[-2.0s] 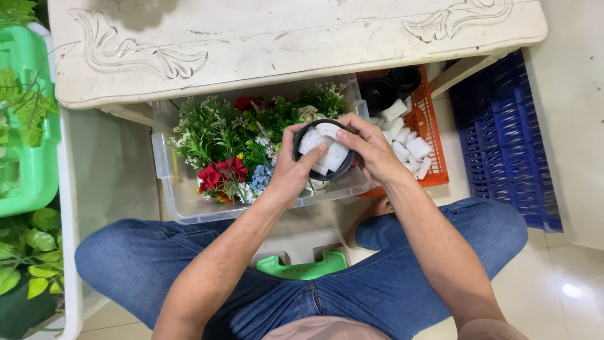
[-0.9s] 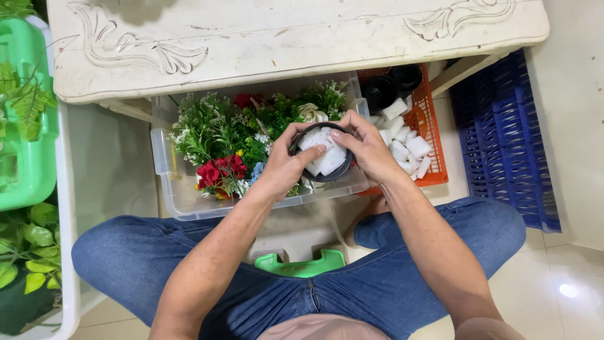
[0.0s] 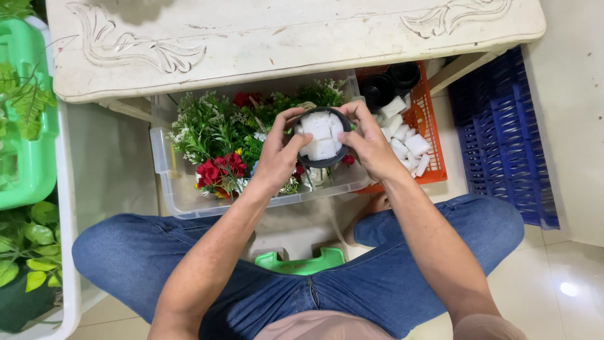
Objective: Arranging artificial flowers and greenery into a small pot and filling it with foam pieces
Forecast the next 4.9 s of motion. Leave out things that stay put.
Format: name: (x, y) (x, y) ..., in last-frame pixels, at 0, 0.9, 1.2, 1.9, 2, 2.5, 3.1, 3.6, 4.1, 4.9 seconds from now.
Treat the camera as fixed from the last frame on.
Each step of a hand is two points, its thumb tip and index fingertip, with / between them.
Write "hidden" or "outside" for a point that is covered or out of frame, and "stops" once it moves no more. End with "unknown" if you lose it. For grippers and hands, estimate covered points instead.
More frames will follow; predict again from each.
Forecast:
small black pot with white foam: (321, 137) (321, 133) (320, 136) (314, 139) (316, 140) (317, 140) (312, 147) (326, 142) stops
left hand: (309, 134)/(304, 105) (298, 123)/(302, 110) (299, 127)/(303, 119) (308, 143)/(302, 122) (311, 143)/(303, 119) (309, 134)/(304, 117) (302, 130)/(307, 123) (317, 143)/(312, 116) (311, 152)/(308, 116) (314, 146)/(312, 111)
right hand: (340, 135)/(339, 117) (329, 131)/(337, 118) (327, 136)/(335, 123) (332, 130)/(331, 125) (327, 131)/(328, 121) (327, 132)/(331, 123) (321, 130)/(319, 127) (323, 129)/(328, 124) (328, 150)/(326, 122) (316, 148)/(323, 122)

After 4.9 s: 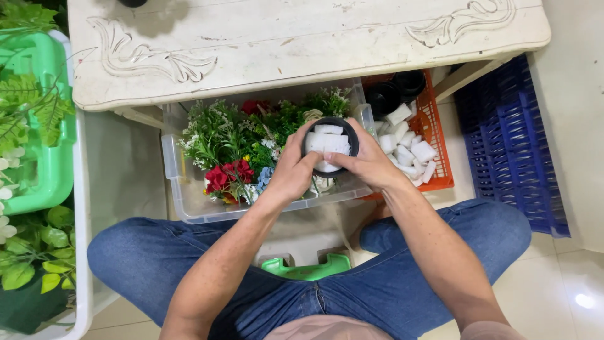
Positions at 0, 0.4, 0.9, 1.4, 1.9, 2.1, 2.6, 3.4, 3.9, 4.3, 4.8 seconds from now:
small black pot with white foam: (329, 147) (319, 154) (324, 154) (329, 140) (316, 146) (320, 153) (318, 154) stops
left hand: (321, 154)/(318, 120) (315, 136)/(315, 123) (321, 139)/(321, 123) (315, 145)/(303, 120) (310, 128)/(309, 117) (317, 133)/(313, 122) (317, 136)/(306, 125) (319, 137)/(315, 125) (314, 140)/(313, 130) stops
right hand: (322, 156)/(329, 131) (324, 140)/(324, 135) (325, 138)/(329, 137) (334, 129)/(336, 111) (329, 132)/(330, 122) (325, 135)/(326, 123) (326, 137)/(326, 131) (325, 137)/(326, 131) (320, 141)/(321, 143) (325, 137)/(328, 138) (324, 139)/(327, 140)

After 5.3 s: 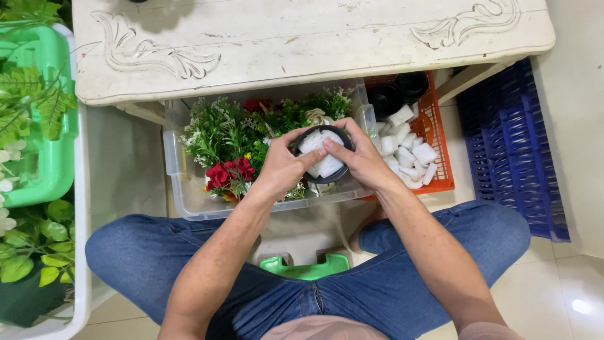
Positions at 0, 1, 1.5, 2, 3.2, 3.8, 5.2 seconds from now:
small black pot with white foam: (323, 154) (324, 144) (324, 140) (325, 147) (319, 147) (324, 140) (238, 117)
bright green leafy sprig: hidden hidden hidden (286, 115) (286, 115) (286, 115) (297, 125)
left hand: (327, 151)/(315, 129) (316, 136)/(313, 122) (310, 134)/(312, 120) (320, 140)/(317, 122) (316, 150)/(310, 126) (336, 174)/(311, 115) (257, 147)/(231, 110)
right hand: (322, 141)/(325, 129) (329, 136)/(328, 125) (324, 147)/(324, 123) (334, 133)/(330, 134) (328, 145)/(319, 124) (342, 129)/(329, 115) (306, 162)/(306, 153)

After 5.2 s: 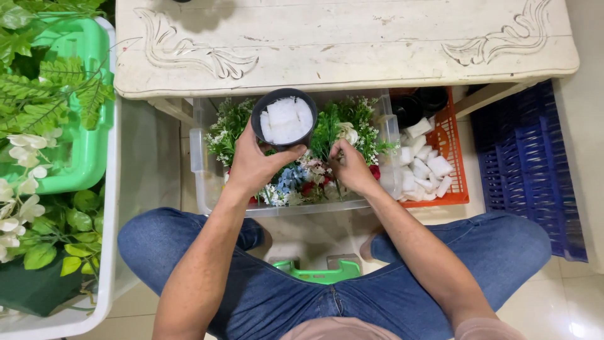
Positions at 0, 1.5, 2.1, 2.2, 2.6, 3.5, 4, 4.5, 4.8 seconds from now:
small black pot with white foam: (284, 119) (346, 167) (349, 173) (349, 170) (347, 170) (350, 169) (349, 163) stops
bright green leafy sprig: (326, 130) (411, 40) (415, 56) (405, 60) (396, 63) (380, 63) (376, 61) (365, 64) (358, 66)
left hand: (302, 149)/(276, 111) (354, 197)/(336, 153) (358, 200)/(339, 155) (358, 200)/(339, 154) (356, 198)/(338, 154) (359, 192)/(340, 152) (362, 187)/(340, 145) stops
right hand: (330, 167)/(331, 159) (386, 115)/(376, 105) (377, 118)/(369, 113) (373, 120)/(365, 115) (367, 124)/(358, 121) (359, 126)/(356, 127) (355, 125)/(355, 135) (349, 127)/(351, 138) (347, 131)/(351, 140)

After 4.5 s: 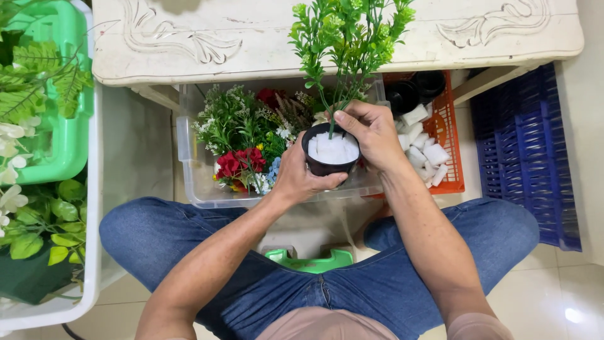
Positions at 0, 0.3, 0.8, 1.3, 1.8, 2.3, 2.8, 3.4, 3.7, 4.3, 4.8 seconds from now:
small black pot with white foam: (331, 150) (330, 151) (329, 150) (328, 149) (325, 150) (324, 150) (324, 149) (325, 150) (319, 138) (276, 108) (275, 109)
bright green leafy sprig: (347, 43) (341, 46) (337, 49) (331, 51) (329, 57) (329, 57) (328, 56) (337, 57) (319, 44) (242, 34) (253, 34)
left hand: (345, 174)/(322, 131) (345, 173)/(322, 133) (344, 173)/(319, 134) (344, 173)/(320, 134) (344, 172)/(320, 136) (343, 173)/(323, 136) (342, 172)/(323, 137) (338, 175)/(323, 136) (334, 166)/(314, 126) (300, 143)/(267, 96) (295, 139)/(265, 95)
right hand: (332, 112)/(335, 124) (332, 117)/(336, 126) (330, 121)/(334, 128) (328, 124)/(333, 131) (326, 129)/(331, 135) (322, 132)/(327, 134) (323, 133)/(327, 136) (322, 127)/(325, 128) (332, 111)/(331, 100) (325, 159)/(330, 148) (342, 160)/(342, 154)

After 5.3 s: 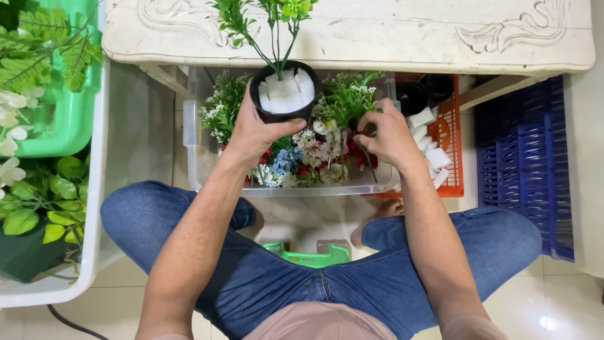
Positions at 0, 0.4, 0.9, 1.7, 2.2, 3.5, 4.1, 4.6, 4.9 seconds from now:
small black pot with white foam: (285, 92) (287, 95) (295, 104) (297, 103) (303, 108) (315, 112) (330, 74) (319, 82) (321, 97)
bright green leafy sprig: (269, 19) (272, 18) (272, 22) (271, 15) (296, 6) (321, 12) outside outside outside
pink and white blossom stem: (316, 148) (316, 148) hidden hidden hidden (385, 88) outside outside (511, 2)
left hand: (303, 126)/(274, 80) (306, 128)/(279, 83) (313, 137)/(289, 89) (316, 137)/(289, 88) (321, 143)/(296, 92) (329, 152)/(308, 90) (340, 114)/(322, 58) (335, 118)/(312, 66) (338, 130)/(314, 84)
right hand: (359, 138)/(361, 129) (361, 126)/(353, 120) (332, 154)/(316, 151) (305, 158)/(306, 146) (319, 149)/(319, 144) (397, 113)/(401, 99) (424, 42)/(432, 29) (402, 54)/(422, 49) (389, 67)/(398, 65)

